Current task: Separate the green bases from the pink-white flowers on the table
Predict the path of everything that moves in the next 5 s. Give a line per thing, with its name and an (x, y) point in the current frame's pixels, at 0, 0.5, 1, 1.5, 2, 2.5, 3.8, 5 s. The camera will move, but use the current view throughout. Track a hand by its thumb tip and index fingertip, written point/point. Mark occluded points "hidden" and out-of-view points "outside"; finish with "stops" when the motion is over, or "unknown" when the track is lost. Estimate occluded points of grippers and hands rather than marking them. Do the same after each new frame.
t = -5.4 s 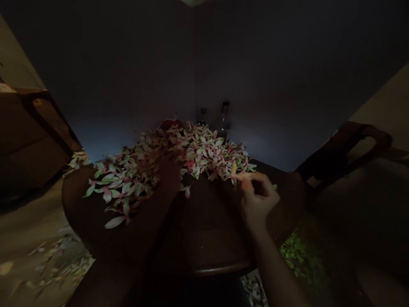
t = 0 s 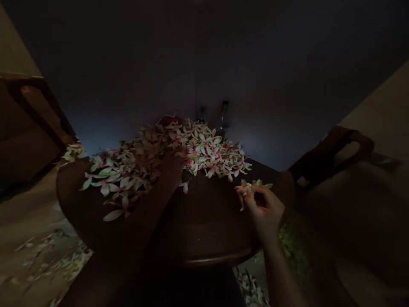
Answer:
pink-white flower sprig: (243, 193) (263, 208) stops
pink-white flower sprig: hidden (204, 164) (200, 168) (202, 168) (201, 165) (226, 180) (247, 190) (247, 190)
left hand: (185, 154)/(186, 150) (201, 155)/(201, 163) (200, 163)/(201, 162) (200, 161)/(201, 160) (197, 157)/(198, 163) unknown
right hand: (248, 191)/(246, 193) (212, 162)/(210, 167) (203, 159)/(203, 167) (203, 159)/(202, 158) (203, 160)/(206, 153) (234, 182)/(239, 176) (204, 158)/(204, 161) (204, 159)/(204, 162)

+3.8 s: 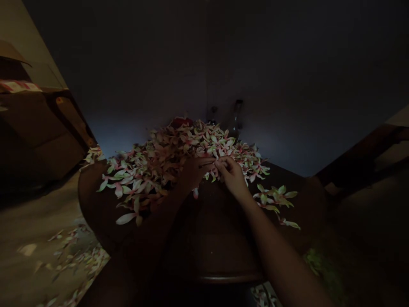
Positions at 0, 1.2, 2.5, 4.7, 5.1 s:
pink-white flower sprig: (213, 171) (213, 172) (213, 169) (267, 197) hidden
pink-white flower sprig: hidden hidden hidden (209, 168) (228, 178)
left hand: (213, 164)/(216, 160) (215, 166)/(216, 162) (214, 164)/(215, 163) (210, 160)/(211, 165) (223, 167)/(227, 169)
right hand: (216, 162)/(216, 165) (217, 163)/(217, 166) (217, 163)/(216, 166) (264, 190)/(269, 191) (228, 181)/(228, 181)

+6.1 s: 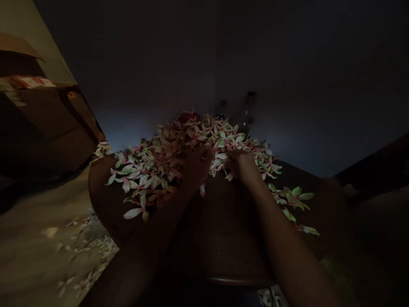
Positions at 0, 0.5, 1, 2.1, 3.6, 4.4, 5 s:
left hand: (213, 150)/(216, 154) (219, 157)/(219, 148) (220, 160)/(220, 156) (221, 161)/(217, 160) (222, 161)/(223, 162) (222, 161)/(220, 158) (223, 161)/(222, 165)

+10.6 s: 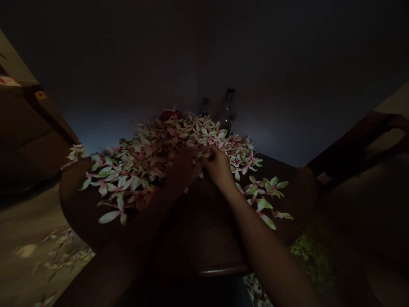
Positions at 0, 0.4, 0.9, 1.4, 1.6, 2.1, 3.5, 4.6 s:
left hand: (196, 158)/(199, 158) (196, 156)/(198, 158) (196, 156)/(198, 158) (197, 158)/(199, 156) (196, 159)/(199, 158) (195, 157)/(196, 161) (190, 148)/(189, 147) (178, 142)/(178, 152)
right hand: (203, 159)/(200, 152) (203, 161)/(199, 152) (204, 161)/(201, 155) (203, 160)/(200, 156) (203, 161)/(200, 156) (204, 159)/(206, 156) (195, 157)/(196, 158) (190, 163)/(201, 167)

